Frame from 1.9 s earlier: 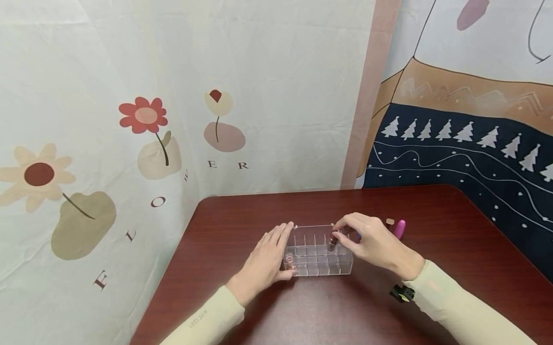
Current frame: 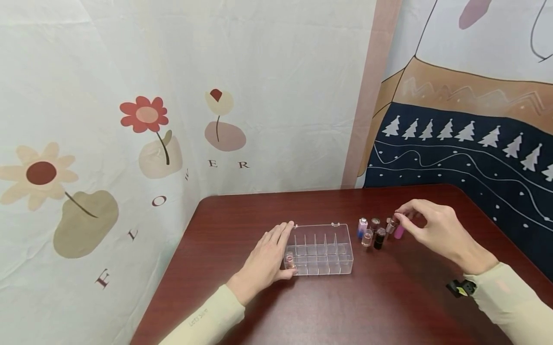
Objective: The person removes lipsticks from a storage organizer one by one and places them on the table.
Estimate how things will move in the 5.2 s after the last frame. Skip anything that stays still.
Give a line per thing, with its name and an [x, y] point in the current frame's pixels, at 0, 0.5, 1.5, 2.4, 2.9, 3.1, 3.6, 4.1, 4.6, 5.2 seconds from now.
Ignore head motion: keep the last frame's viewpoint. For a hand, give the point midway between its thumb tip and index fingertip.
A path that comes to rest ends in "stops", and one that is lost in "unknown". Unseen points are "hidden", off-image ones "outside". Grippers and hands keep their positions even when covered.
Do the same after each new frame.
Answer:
dark gold lipstick with silver top: [391, 227] [395, 230] [391, 240] stops
right hand: [391, 218] [393, 223] [388, 234] [387, 236] [388, 234] [387, 231] [372, 229] [353, 231] [330, 239] [304, 246]

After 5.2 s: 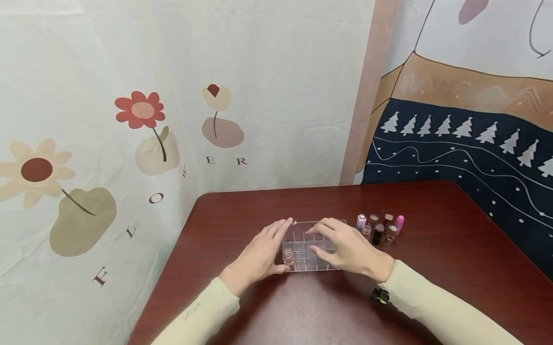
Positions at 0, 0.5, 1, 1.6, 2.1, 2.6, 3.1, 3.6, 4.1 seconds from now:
rose gold lipstick: [289, 258] [289, 258] [289, 258] [289, 260] [291, 259] [292, 255] [294, 251] [304, 247] [317, 242]
right hand: [303, 243] [287, 251] [282, 254] [279, 257] [281, 252] [284, 248] [287, 245] [297, 240] [311, 235]

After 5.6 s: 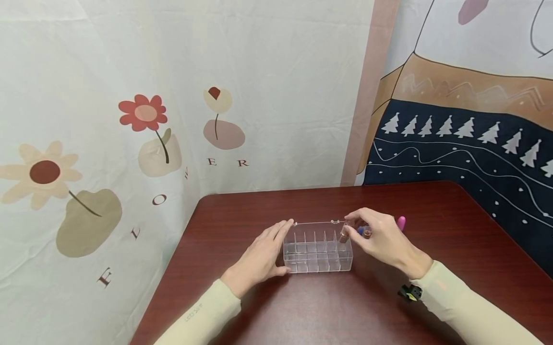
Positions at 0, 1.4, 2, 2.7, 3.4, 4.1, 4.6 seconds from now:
rose gold lipstick: [344, 235] [369, 226] [382, 222] [393, 221] [402, 221] [408, 223] [408, 226]
right hand: [339, 227] [369, 213] [383, 211] [395, 212] [404, 210] [407, 214] [407, 217]

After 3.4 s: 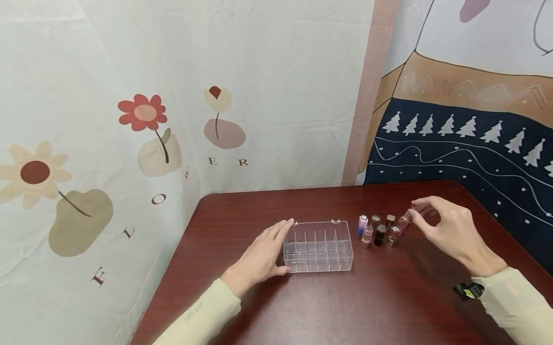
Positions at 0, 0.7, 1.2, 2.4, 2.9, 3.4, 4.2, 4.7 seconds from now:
rose gold lipstick: [404, 221] [409, 223] [410, 226] [407, 233] [406, 236] stops
right hand: [406, 210] [408, 215] [408, 217] [405, 224] [404, 227] [403, 228] stops

